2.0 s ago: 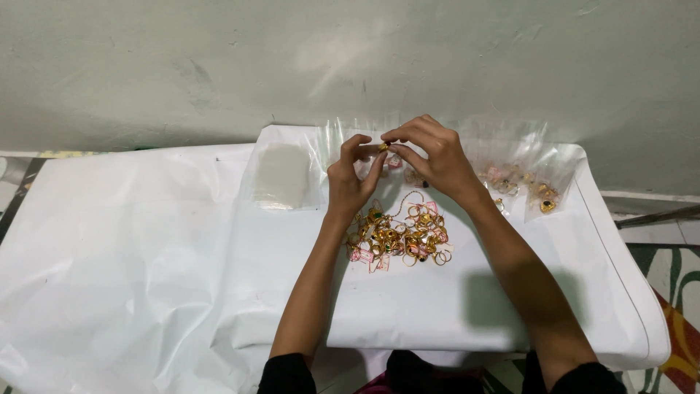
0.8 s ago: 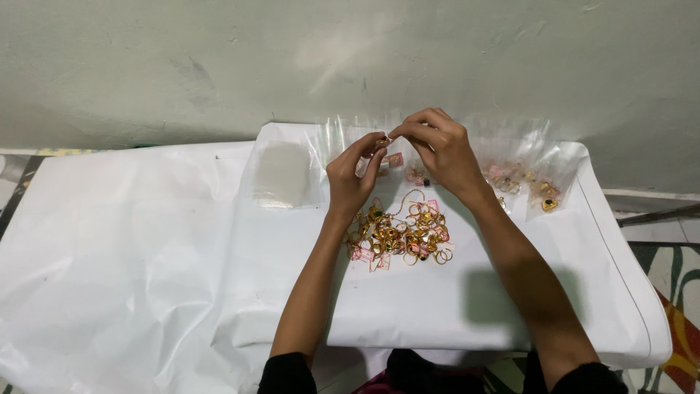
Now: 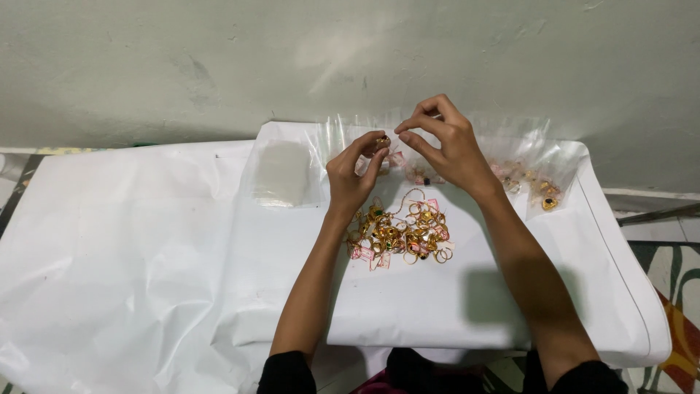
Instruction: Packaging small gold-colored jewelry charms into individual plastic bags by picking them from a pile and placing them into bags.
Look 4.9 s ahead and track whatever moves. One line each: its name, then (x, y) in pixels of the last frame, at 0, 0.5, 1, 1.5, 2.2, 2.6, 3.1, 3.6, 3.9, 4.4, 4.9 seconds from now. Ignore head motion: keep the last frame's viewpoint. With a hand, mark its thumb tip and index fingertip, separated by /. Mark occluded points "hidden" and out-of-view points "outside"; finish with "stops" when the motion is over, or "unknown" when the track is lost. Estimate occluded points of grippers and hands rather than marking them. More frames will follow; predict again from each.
gold ring with dark stone: (383, 141) (384, 141) (386, 147) (392, 148) (393, 153) (399, 157) (413, 133) (462, 153) (493, 165) (544, 186) (544, 186)
clear plastic bag: (389, 152) (389, 153) (389, 156) (393, 157) (395, 154) (400, 146) (418, 126) (524, 158) (546, 172) (556, 170) (556, 170)
left hand: (386, 148)/(383, 130) (388, 149)/(385, 132) (390, 152)/(383, 128) (398, 160)/(382, 126) (395, 159)/(388, 139) (393, 161)/(382, 133) (376, 142)/(357, 121) (373, 138)/(369, 128) (373, 139)/(370, 129) (370, 139)/(367, 129) (354, 132)/(353, 123)
right hand: (401, 133)/(403, 130) (396, 139)/(395, 134) (391, 148)/(393, 143) (399, 144)/(401, 142) (400, 141)/(406, 138) (408, 132)/(404, 123) (431, 126)/(430, 117) (521, 159)/(530, 145) (529, 183)/(543, 156) (480, 215)/(478, 187) (497, 192)/(496, 184)

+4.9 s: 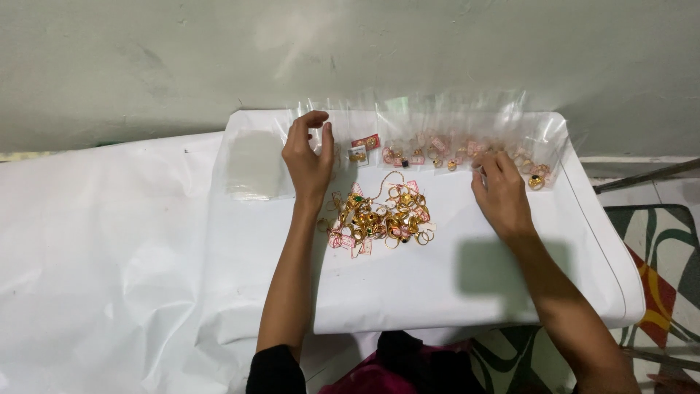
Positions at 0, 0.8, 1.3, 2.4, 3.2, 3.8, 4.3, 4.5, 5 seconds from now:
thin gold chain: (387, 176) (387, 176) (378, 193) (369, 124) (369, 135) (377, 135) (368, 145) (369, 142) (374, 132)
clear plastic bag: hidden hidden hidden (251, 167) (307, 147) (356, 168) (358, 159) (360, 158) (366, 156)
left hand: (327, 122)/(324, 113) (375, 187)/(366, 180) (370, 166)/(365, 161) (261, 146)/(227, 128) (308, 128)/(310, 117) (378, 159)/(379, 156) (362, 144)/(366, 145) (364, 146)/(367, 146) (361, 144)/(344, 129)
right hand: (476, 174)/(474, 167) (439, 188)/(439, 184) (384, 201)/(387, 196) (386, 119)/(374, 111) (380, 121)/(375, 118) (393, 100)/(398, 93) (376, 148)/(375, 136) (375, 145)/(375, 141) (392, 115)/(391, 111)

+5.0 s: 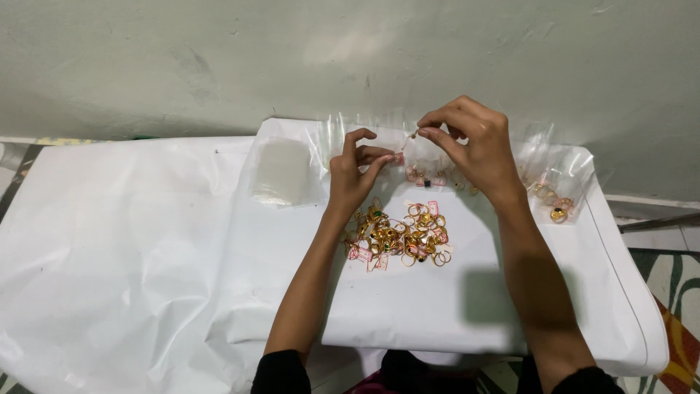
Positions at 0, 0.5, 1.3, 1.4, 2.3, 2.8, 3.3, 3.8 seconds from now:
left hand: (388, 154)/(373, 138) (394, 161)/(385, 147) (394, 160)/(388, 148) (394, 160)/(388, 148) (397, 162)/(390, 149) (400, 165)/(390, 147) stops
right hand: (423, 129)/(422, 124) (422, 122)/(421, 122) (415, 130)/(414, 128) (419, 128)/(418, 126) (415, 130)/(415, 128) (411, 151)/(406, 148) (413, 154)/(409, 146) (413, 136)/(413, 134)

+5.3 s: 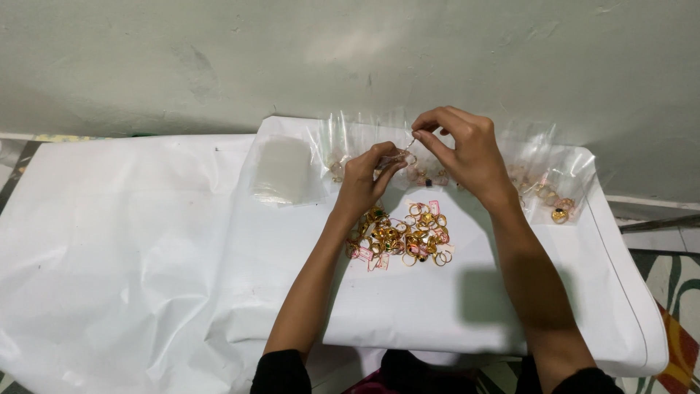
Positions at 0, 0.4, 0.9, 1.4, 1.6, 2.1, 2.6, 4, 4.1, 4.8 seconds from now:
thin gold chain: (406, 152) (401, 156) (398, 159) (397, 161) (397, 162) (401, 162) (501, 163) hidden hidden hidden
clear plastic bag: (399, 164) (399, 163) (399, 162) (399, 157) (399, 157) (404, 151) (502, 151) (506, 158) stops
gold ring with pink tag: hidden hidden hidden hidden hidden hidden hidden (420, 208) (420, 207) (426, 188)
clear plastic bag: hidden hidden hidden hidden hidden hidden hidden (278, 172) (281, 168) (307, 143)
left hand: (404, 164)/(398, 150) (405, 164)/(396, 150) (404, 163)/(391, 145) (400, 159)/(386, 131) (394, 157)/(380, 131) (407, 169)/(399, 146) (403, 160)/(395, 140) (303, 162)/(297, 142) (302, 153)/(297, 137) (316, 118)/(299, 122)
right hand: (417, 131)/(414, 129) (411, 150)/(411, 147) (414, 153)/(415, 154) (416, 146)/(416, 145) (415, 144)/(413, 129) (414, 141)/(411, 128) (492, 142)/(497, 137) (423, 210)/(422, 205) (424, 210)/(422, 204) (439, 189)/(429, 185)

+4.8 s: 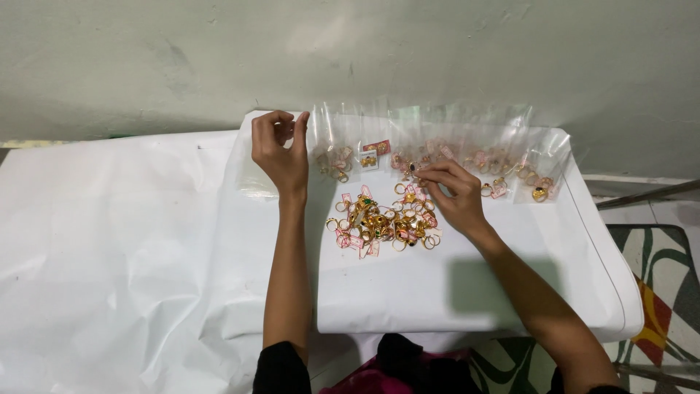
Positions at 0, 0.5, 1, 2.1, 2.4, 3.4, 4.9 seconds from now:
gold ring with pink tag: (413, 177) (422, 169) (397, 109) (394, 108) (398, 107) (390, 123) (385, 120)
clear plastic bag: (293, 137) (330, 136) (364, 151) (372, 149) (373, 147) (376, 140) (370, 141)
left hand: (301, 111)/(284, 116) (318, 117)/(323, 108) (361, 138)/(346, 129) (371, 142)/(374, 145) (369, 142)/(370, 153) (380, 142)/(373, 129) (368, 140)/(359, 124)
right hand: (426, 178)/(417, 174) (434, 164)/(428, 161) (406, 101)/(400, 96) (388, 123)/(384, 90) (392, 117)/(390, 91) (389, 125)/(381, 118) (389, 121)/(382, 119)

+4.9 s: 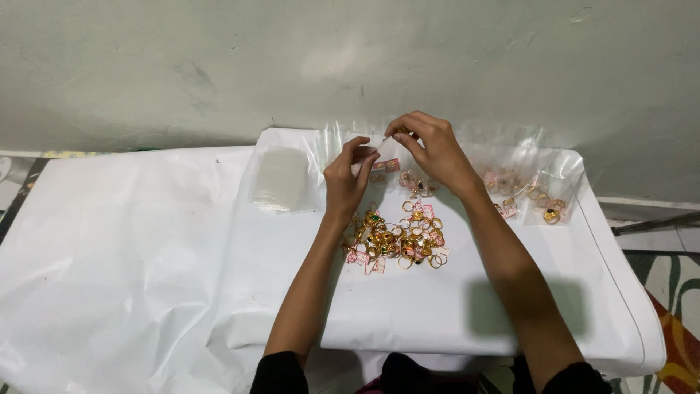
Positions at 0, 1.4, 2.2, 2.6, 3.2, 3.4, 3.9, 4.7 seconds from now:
gold ring with pink tag: (392, 135) (405, 104) (403, 106) (397, 118) (391, 120) stops
clear plastic bag: (377, 154) (379, 139) (382, 140) stops
left hand: (376, 153)/(367, 139) (373, 133)/(373, 121) (375, 135)/(377, 124) (375, 134)/(377, 124) (380, 132)/(377, 124) (381, 133)/(379, 124) stops
right hand: (396, 136)/(389, 134) (403, 103)/(402, 98) (403, 107)/(401, 103) (399, 120)/(396, 116) (396, 121)/(391, 113) stops

